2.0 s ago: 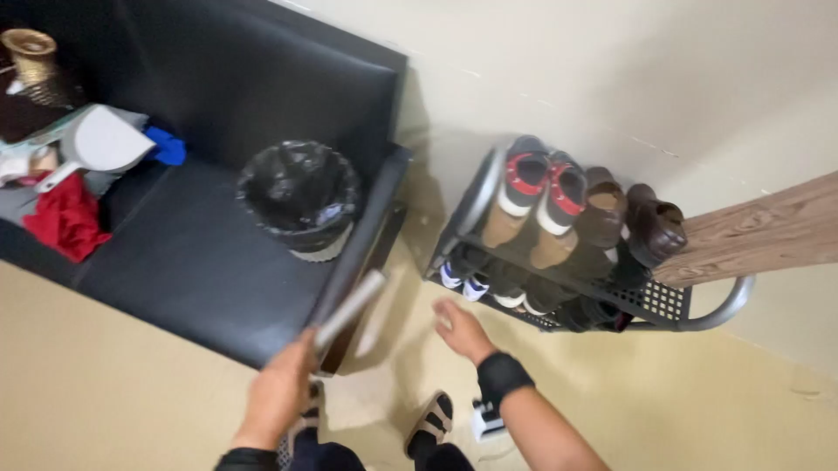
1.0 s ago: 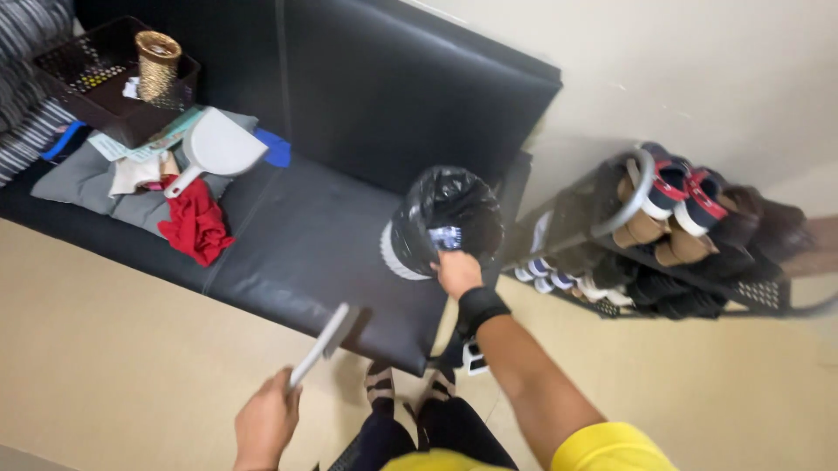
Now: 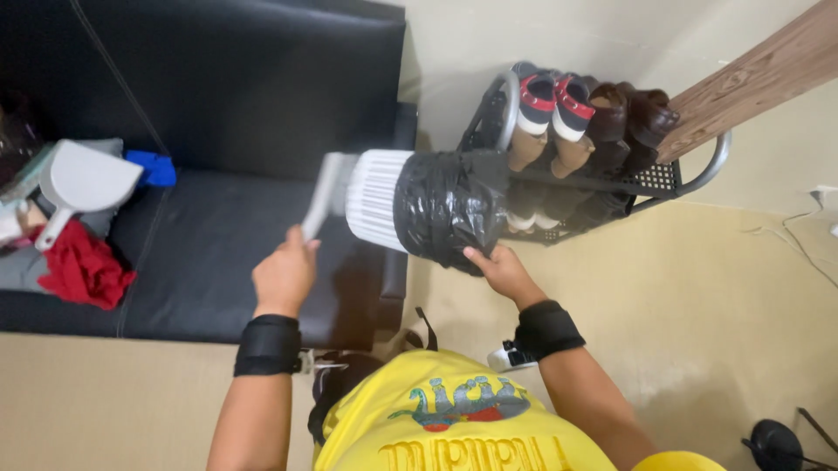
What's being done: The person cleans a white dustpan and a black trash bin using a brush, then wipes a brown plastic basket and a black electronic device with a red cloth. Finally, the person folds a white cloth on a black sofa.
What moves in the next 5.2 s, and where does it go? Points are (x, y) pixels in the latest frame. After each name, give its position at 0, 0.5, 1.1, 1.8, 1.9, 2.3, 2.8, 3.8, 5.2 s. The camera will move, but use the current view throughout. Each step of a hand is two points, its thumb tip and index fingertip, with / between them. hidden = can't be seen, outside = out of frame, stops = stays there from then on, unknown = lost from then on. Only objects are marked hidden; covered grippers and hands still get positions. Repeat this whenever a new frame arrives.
white hand brush: (323, 196) (358, 183) (352, 152) (290, 135) (306, 113) (316, 189) (318, 197) (324, 167) (324, 139)
white trash bin with black liner: (427, 204) (400, 177) (407, 169) (393, 132) (397, 130) (410, 142) (410, 143) (404, 169) (387, 157)
left hand: (316, 241)/(301, 234) (317, 220)/(315, 198) (325, 188)/(324, 174) (278, 174)/(266, 166) (282, 159)/(272, 148) (299, 205)/(284, 203) (301, 213)/(287, 213) (283, 193)/(276, 177) (309, 178)/(300, 162)
right hand: (468, 253)/(463, 250) (440, 238)/(441, 239) (436, 252)/(442, 256) (421, 200)/(435, 180) (417, 205)/(428, 189) (432, 207)/(440, 191) (456, 208)/(462, 196) (476, 219)/(488, 207) (447, 236)/(464, 227)

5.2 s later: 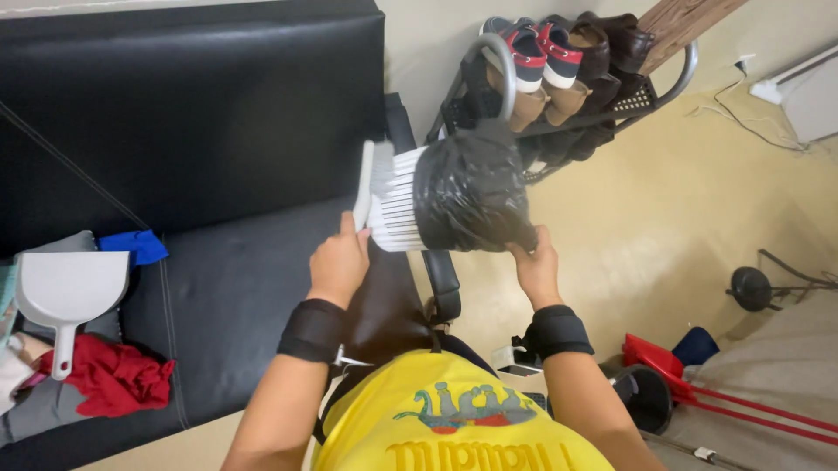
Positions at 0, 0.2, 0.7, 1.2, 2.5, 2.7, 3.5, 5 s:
white hand brush: (368, 183) (379, 188) (385, 199) (359, 163) (404, 177) (372, 147) (378, 181) (463, 250)
white trash bin with black liner: (452, 194) (459, 202) (459, 213) (487, 189) (475, 204) (474, 206) (471, 210) (564, 284)
left hand: (365, 229)/(349, 213) (373, 235)/(357, 216) (375, 245)/(365, 225) (351, 226)/(336, 204) (383, 218)/(375, 198) (357, 199)/(343, 178) (366, 227)/(357, 203) (427, 277)/(423, 257)
right hand: (509, 244)/(523, 231) (513, 254)/(526, 226) (508, 218)/(527, 207) (511, 228)/(526, 213) (493, 272)/(490, 255) (493, 275)/(492, 258) (492, 279)/(489, 265) (575, 327)/(583, 305)

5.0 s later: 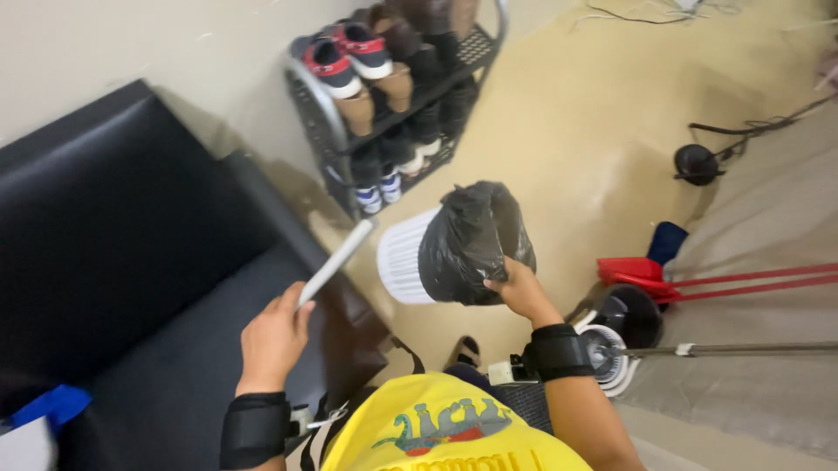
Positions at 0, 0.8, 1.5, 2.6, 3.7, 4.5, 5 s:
white hand brush: (337, 260) (527, 217) (540, 125) (509, 69) (502, 52) (483, 104) (462, 208)
white trash bin with black liner: (458, 249) (600, 246) (605, 151) (542, 61) (492, 27) stops
left hand: (308, 302)/(298, 283) (502, 242)/(496, 225) (515, 133)/(511, 123) (510, 87)/(507, 82) (504, 72)/(505, 69) (493, 120)/(480, 124) (482, 221)/(469, 233)
right hand: (486, 283)/(487, 259) (592, 282)/(585, 262) (591, 186)/(584, 166) (542, 86)/(532, 83) (522, 51)/(519, 54) (511, 37)/(508, 41) (455, 102)/(457, 98)

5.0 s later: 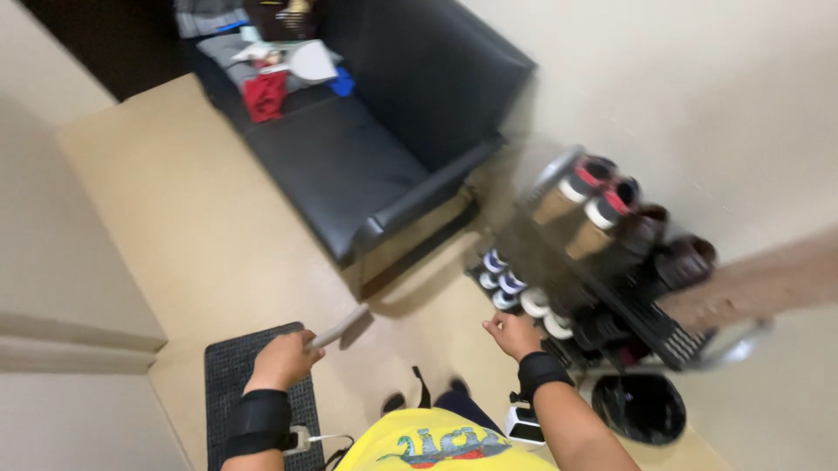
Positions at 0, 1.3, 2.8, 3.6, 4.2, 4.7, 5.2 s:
white hand brush: (340, 328) (42, 138) outside (272, 11) (273, 31) (301, 90) hidden
white dustpan: (309, 62) (309, 62) (309, 62) (309, 62) (311, 117) (372, 207) (367, 293)
left hand: (322, 351)/(313, 340) (23, 169)/(15, 161) outside (247, 26)/(243, 16) (242, 27)/(234, 32) (267, 75)/(277, 77) (281, 138)/(299, 137)
right hand: (486, 325)/(495, 329) (283, 157)/(288, 158) (240, 25)/(258, 38) (261, 45)/(271, 54) (268, 69)/(278, 85) (284, 152)/(296, 162) (273, 229)/(302, 248)

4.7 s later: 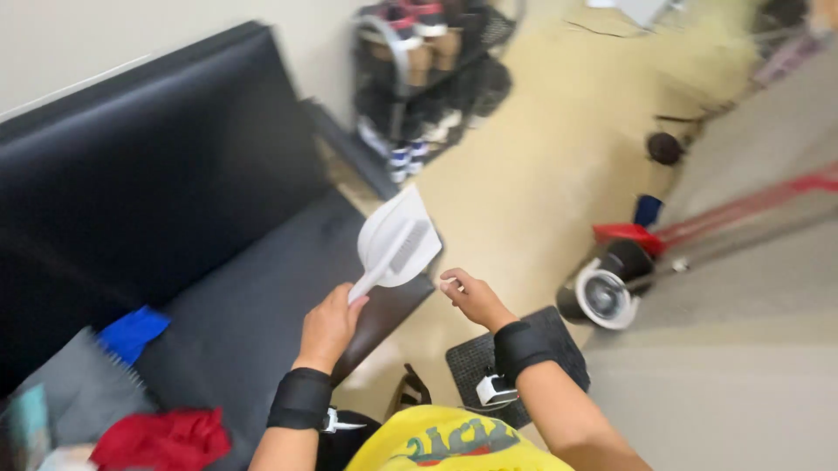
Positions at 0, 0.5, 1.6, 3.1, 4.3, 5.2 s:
white dustpan: (397, 241) (504, 245) (533, 217) (422, 21) (404, 28) (416, 37)
left hand: (365, 299)/(353, 290) (482, 268)/(480, 249) (549, 191)/(553, 177) outside outside outside
right hand: (443, 287)/(442, 279) (548, 284)/(558, 261) (598, 204)/(595, 184) (503, 53)/(496, 21) (466, 36)/(467, 27) (457, 14)/(458, 5)

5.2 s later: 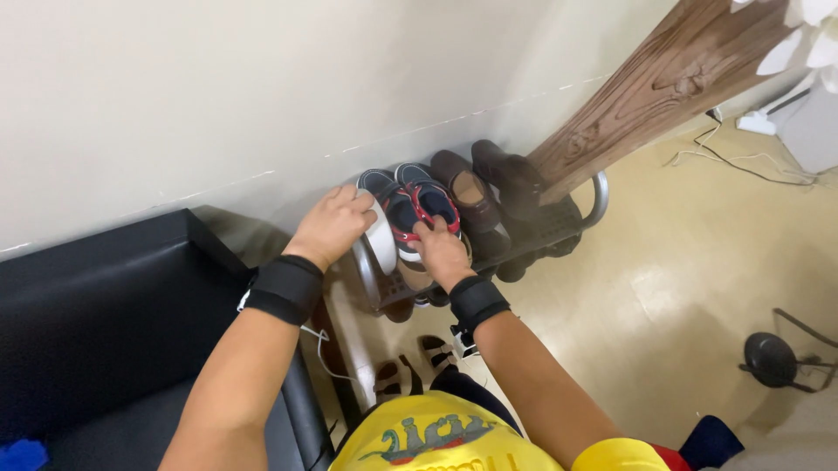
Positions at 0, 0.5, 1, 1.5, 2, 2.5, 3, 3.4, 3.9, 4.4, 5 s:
white dustpan: (378, 238) (376, 236) (341, 247) (341, 247) (341, 247) (341, 247) hidden hidden hidden hidden hidden
left hand: (360, 224)/(362, 222) (357, 220)/(358, 220) (267, 326)/(285, 301) outside outside outside outside outside outside outside outside
right hand: (410, 243)/(416, 230) (408, 254)/(409, 233) (389, 277)/(390, 245) (325, 370)/(317, 359) outside outside outside outside outside outside outside

